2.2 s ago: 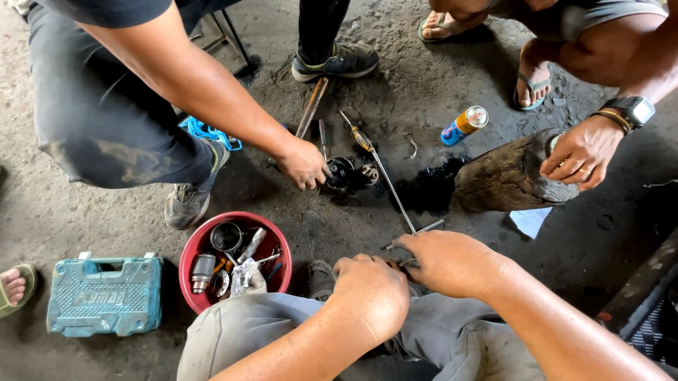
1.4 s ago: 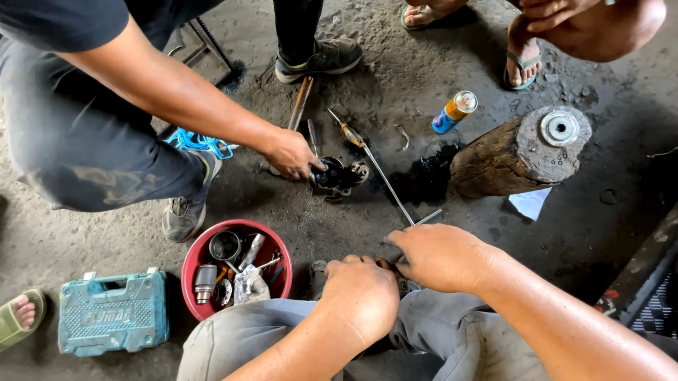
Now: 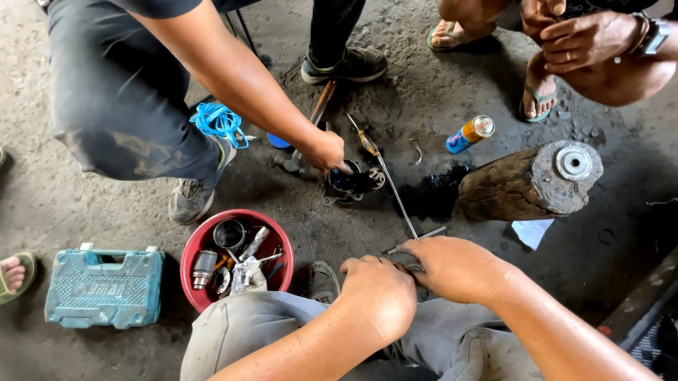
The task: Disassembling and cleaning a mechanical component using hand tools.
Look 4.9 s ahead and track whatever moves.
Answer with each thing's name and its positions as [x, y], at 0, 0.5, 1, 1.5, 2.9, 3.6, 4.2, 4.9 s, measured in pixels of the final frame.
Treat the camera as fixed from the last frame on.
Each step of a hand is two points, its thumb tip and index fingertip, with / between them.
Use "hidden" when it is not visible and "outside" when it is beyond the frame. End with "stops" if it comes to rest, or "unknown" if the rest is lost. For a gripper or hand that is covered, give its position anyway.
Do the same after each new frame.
left hand: [393, 308]/[382, 285] [393, 309]/[383, 285] [392, 309]/[383, 282] [397, 296]/[395, 256] [393, 299]/[388, 270] [394, 306]/[389, 271] stops
right hand: [413, 277]/[415, 271] [413, 276]/[415, 265] [409, 276]/[415, 263] [417, 273]/[419, 267] [414, 274]/[419, 268] [419, 276]/[398, 266] [423, 278]/[410, 267] [423, 280]/[412, 270]

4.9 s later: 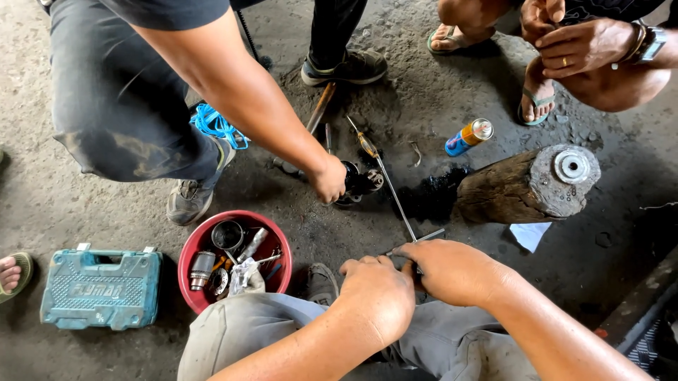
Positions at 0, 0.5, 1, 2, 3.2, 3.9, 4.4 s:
left hand: [393, 306]/[391, 274] [394, 305]/[390, 276] [391, 304]/[389, 273] [384, 298]/[386, 261] [404, 323]/[404, 262] [416, 305]/[403, 281] [416, 310]/[406, 283]
right hand: [420, 283]/[409, 272] [426, 283]/[412, 270] [423, 281]/[412, 272] [558, 189]/[561, 182] [536, 182]/[540, 172] [362, 166]/[360, 161] [354, 177]/[350, 168]

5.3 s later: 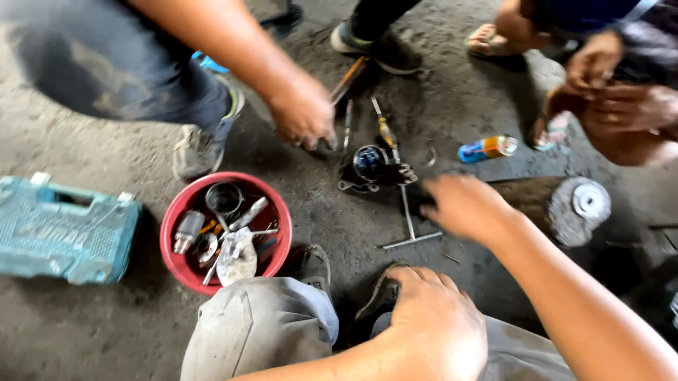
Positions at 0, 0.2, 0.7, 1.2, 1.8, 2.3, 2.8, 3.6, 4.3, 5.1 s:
cylindrical metal motor armature: [188, 230] [188, 230] [188, 230] [188, 230] [188, 230] [188, 230] [188, 230] [188, 230] [193, 226] [200, 222]
left hand: [470, 328]/[442, 293] [464, 345]/[446, 299] [453, 324]/[435, 293] [436, 327]/[425, 304] [433, 324]/[421, 305] [447, 332]/[433, 300] [446, 332]/[432, 296] [446, 333]/[433, 295] [314, 262]/[292, 222] [201, 231]/[193, 225]
right hand: [429, 212]/[438, 196] [465, 285]/[461, 255] [470, 301]/[462, 276] [463, 301]/[463, 278] [459, 299]/[457, 275] [461, 300]/[452, 266] [461, 298]/[450, 270] [459, 301]/[448, 275] [467, 300]/[459, 267] [471, 301]/[476, 284]

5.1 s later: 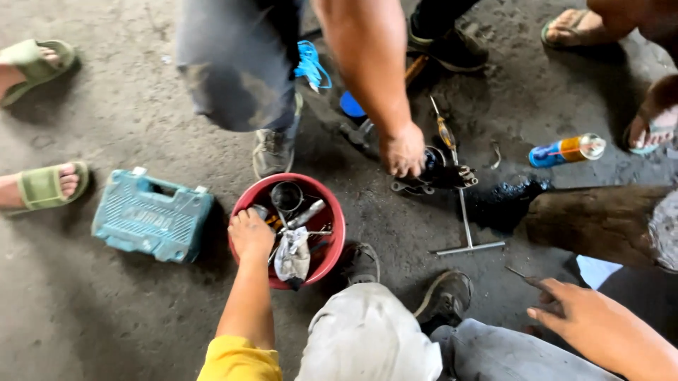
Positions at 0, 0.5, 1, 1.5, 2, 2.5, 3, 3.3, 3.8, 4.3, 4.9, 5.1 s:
cylindrical metal motor armature: [257, 214] [247, 231] [233, 254] [448, 210] [538, 210] [474, 164] [464, 158] [459, 158] [465, 160] stops
left hand: [258, 222]/[252, 216] [273, 221]/[253, 212] [218, 242]/[224, 246] [459, 234]/[474, 221] outside/[500, 352] outside/[510, 357] outside/[524, 359] outside/[530, 364] outside/[530, 360] outside/[530, 357] outside/[533, 360] outside/[531, 351]
right hand: [536, 317]/[545, 298] [517, 314]/[517, 278] [501, 318]/[498, 272] [492, 327]/[560, 236] [563, 256]/[586, 206] [483, 181]/[476, 157] [479, 166]/[465, 147] [477, 172]/[464, 152] [453, 167]/[484, 138] [458, 155]/[482, 148] [456, 149]/[498, 157] [461, 156]/[486, 147]

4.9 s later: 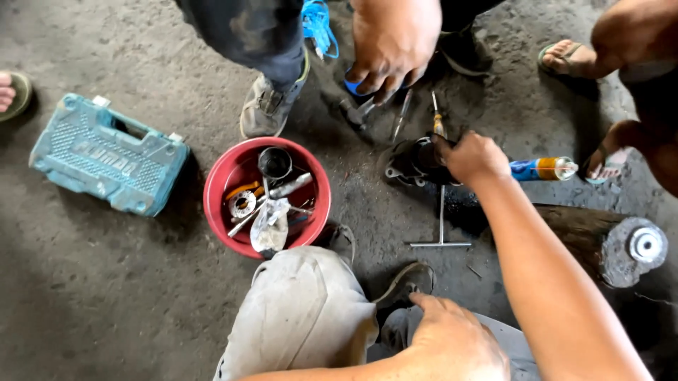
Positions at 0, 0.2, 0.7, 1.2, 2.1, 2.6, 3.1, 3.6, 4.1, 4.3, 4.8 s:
left hand: [484, 370]/[474, 338] [491, 356]/[474, 330] [489, 361]/[478, 326] stops
right hand: [436, 140]/[468, 157] [439, 149]/[462, 145] [448, 161]/[453, 140] [435, 144]/[468, 143] [435, 141]/[468, 141] [439, 157]/[454, 139] [431, 156]/[462, 137] [437, 157]/[458, 148] [443, 161]/[456, 150] stops

